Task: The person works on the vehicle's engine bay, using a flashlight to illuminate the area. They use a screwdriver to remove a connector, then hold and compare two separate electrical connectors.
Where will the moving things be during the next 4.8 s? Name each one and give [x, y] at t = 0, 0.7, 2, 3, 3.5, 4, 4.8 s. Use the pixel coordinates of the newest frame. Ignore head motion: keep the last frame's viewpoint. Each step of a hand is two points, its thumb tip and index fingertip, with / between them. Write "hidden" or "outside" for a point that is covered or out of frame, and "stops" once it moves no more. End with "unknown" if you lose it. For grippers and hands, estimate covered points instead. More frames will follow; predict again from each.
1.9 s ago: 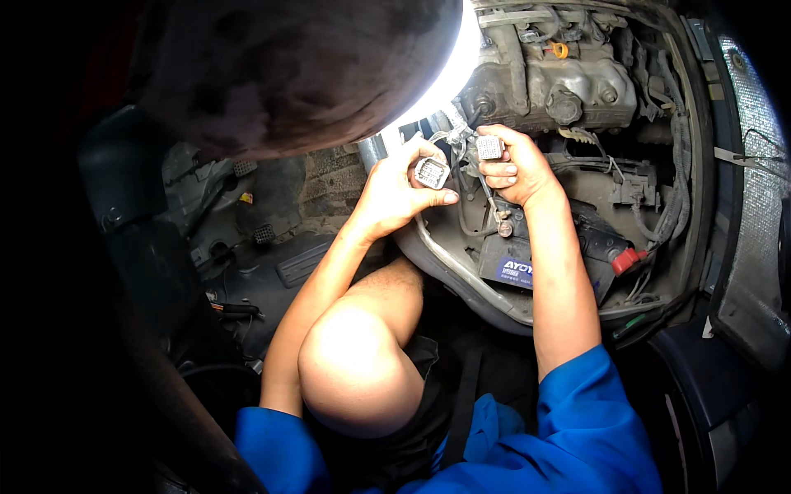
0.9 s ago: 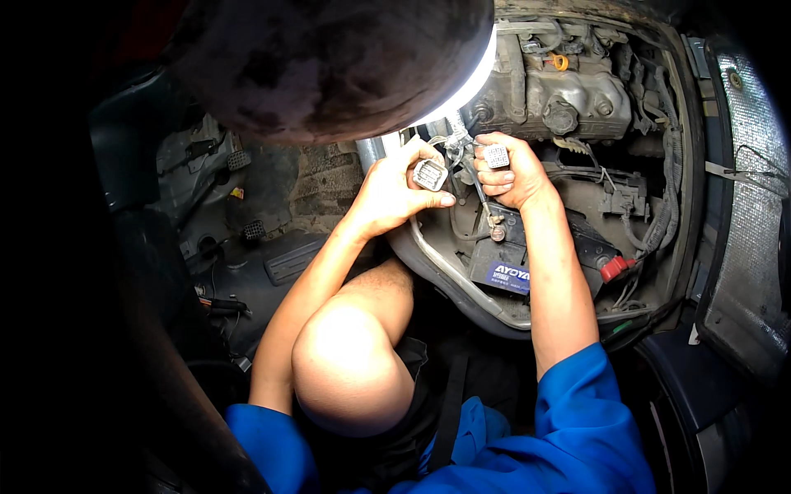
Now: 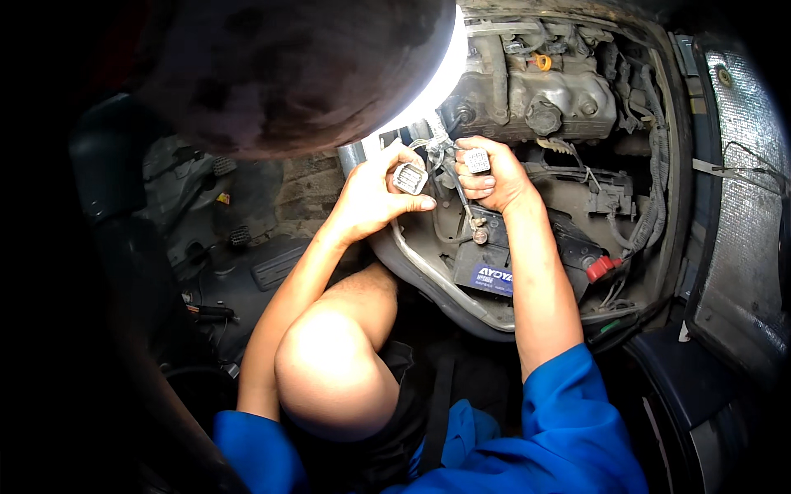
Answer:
gray connector housing with pins: [409, 179] [409, 178] [410, 177] [411, 176] [417, 172] stops
white multi-socket connector plug: [476, 159] [473, 160] [470, 165] [471, 164] [450, 148] [448, 164] hidden
left hand: [433, 206]/[416, 173] [432, 206]/[415, 173] [433, 206]/[416, 174] [436, 205]/[420, 170] [417, 191]/[411, 186] [431, 184]/[418, 156] [435, 186]/[425, 157]
right hand: [463, 139]/[468, 158] [463, 140]/[464, 156] [464, 141]/[461, 159] [463, 142]/[464, 158] [450, 146]/[464, 155] [439, 143]/[451, 158] [438, 149]/[442, 169]

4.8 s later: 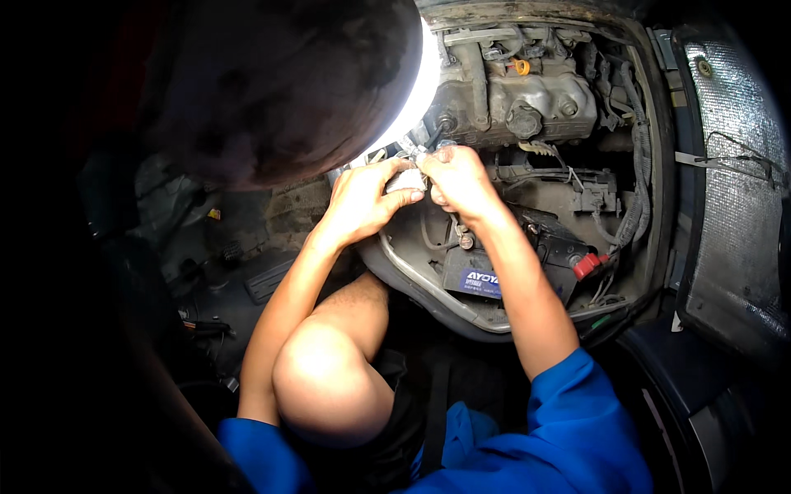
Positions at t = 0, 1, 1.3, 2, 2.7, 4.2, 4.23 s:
gray connector housing with pins: [405, 182] [386, 191] [384, 188] [389, 192] [387, 183] stops
white multi-socket connector plug: hidden [449, 168] [450, 169] [443, 168] [445, 177] [443, 183] [443, 183]
left hand: [422, 194]/[411, 166] [399, 216]/[396, 170] [398, 213]/[394, 170] [403, 215]/[397, 175] [401, 210]/[394, 168] stops
right hand: [423, 158]/[427, 177] [452, 145]/[458, 162] [454, 146]/[461, 162] [448, 144]/[451, 163] [454, 163]/[444, 164] [465, 169]/[436, 168] [465, 169]/[436, 168]

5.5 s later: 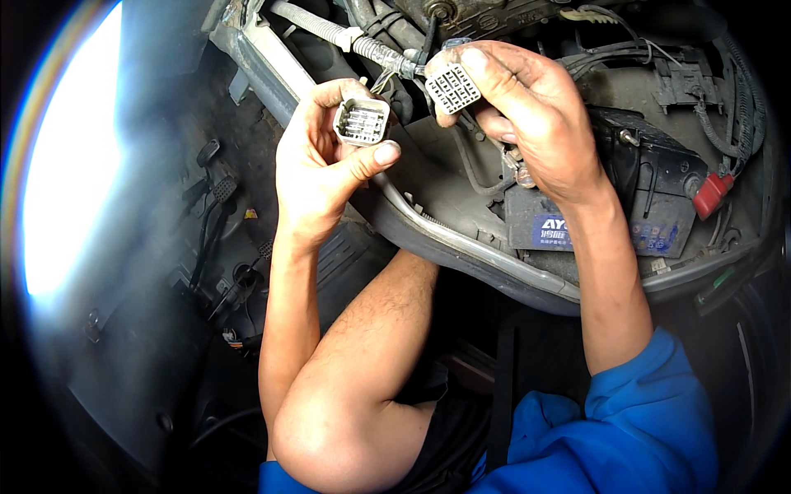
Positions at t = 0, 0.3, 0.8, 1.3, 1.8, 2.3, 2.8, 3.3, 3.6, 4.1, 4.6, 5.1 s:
gray connector housing with pins: [362, 121] [362, 121] [363, 121] [364, 122] [364, 122] [364, 122] [365, 122] [367, 123] [369, 119] [368, 114] [369, 114] [378, 111]

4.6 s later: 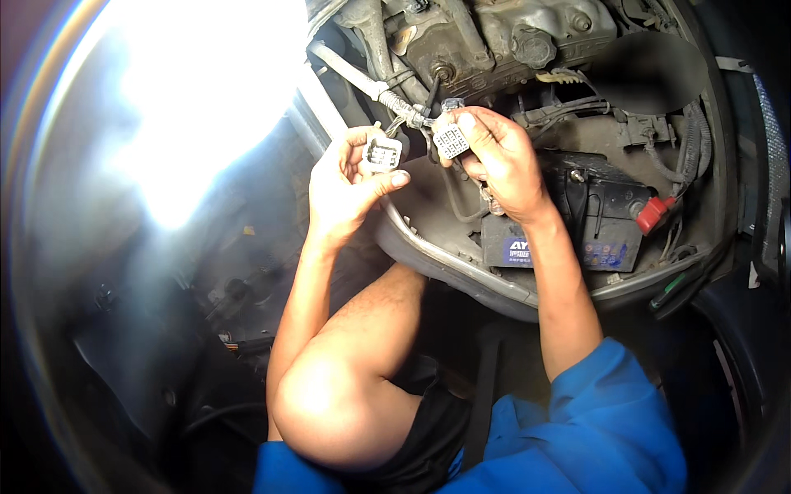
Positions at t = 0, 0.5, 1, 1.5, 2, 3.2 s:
gray connector housing with pins: [382, 153] [389, 151] [407, 159] [401, 163] [402, 164] hidden
white multi-socket connector plug: [451, 141] [443, 140] [420, 150] [415, 154] [415, 158] hidden
left hand: [406, 177]/[379, 133] [410, 177]/[390, 133] [429, 181]/[407, 135] [428, 178]/[407, 138] [426, 178]/[399, 125] [407, 145]/[403, 146]
right hand: [464, 115]/[441, 131] [459, 123]/[439, 126] [438, 156]/[427, 133] [439, 148]/[421, 127] [430, 149]/[427, 145] [418, 176]/[432, 157]

